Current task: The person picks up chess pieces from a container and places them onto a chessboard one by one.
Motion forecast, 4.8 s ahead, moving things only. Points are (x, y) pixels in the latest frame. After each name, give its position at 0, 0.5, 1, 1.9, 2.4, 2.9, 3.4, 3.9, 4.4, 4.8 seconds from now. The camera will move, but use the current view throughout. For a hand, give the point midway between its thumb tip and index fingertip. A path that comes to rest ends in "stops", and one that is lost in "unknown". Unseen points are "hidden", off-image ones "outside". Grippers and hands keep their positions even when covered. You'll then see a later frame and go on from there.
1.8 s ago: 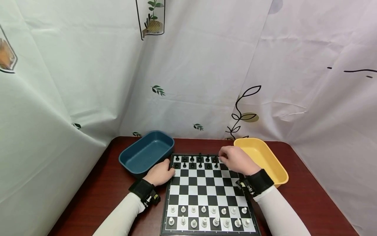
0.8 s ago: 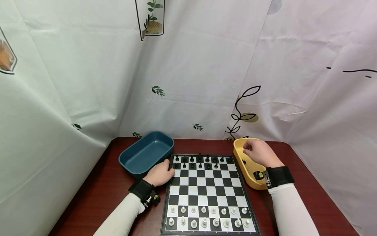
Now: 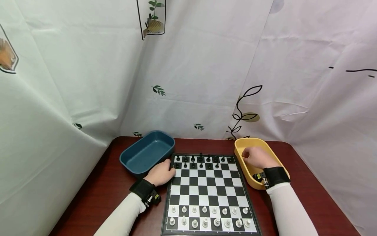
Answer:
black chess pawn: (245, 161) (245, 159) (246, 161) (247, 162) (248, 157) (249, 155) (249, 148) (237, 150) (227, 162) (226, 165)
right hand: (247, 161) (247, 163) (248, 164) (251, 165) (249, 161) (250, 158) (248, 151) (237, 154) (229, 164) (228, 167)

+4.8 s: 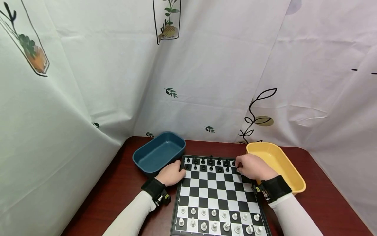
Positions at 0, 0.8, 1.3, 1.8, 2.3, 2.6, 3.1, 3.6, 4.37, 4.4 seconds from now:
right hand: (239, 170) (238, 171) (240, 167) (252, 158) (259, 156) (261, 158) (261, 169) (261, 172) (258, 169) (258, 169)

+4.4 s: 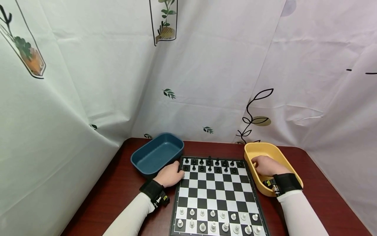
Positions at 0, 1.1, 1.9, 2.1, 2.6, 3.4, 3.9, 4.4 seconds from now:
black chess pawn: (256, 165) (255, 163) (259, 154) (259, 153) (256, 151) (247, 152) (242, 160) (242, 167)
right hand: (256, 169) (257, 167) (258, 159) (257, 157) (254, 153) (247, 153) (243, 162) (244, 168)

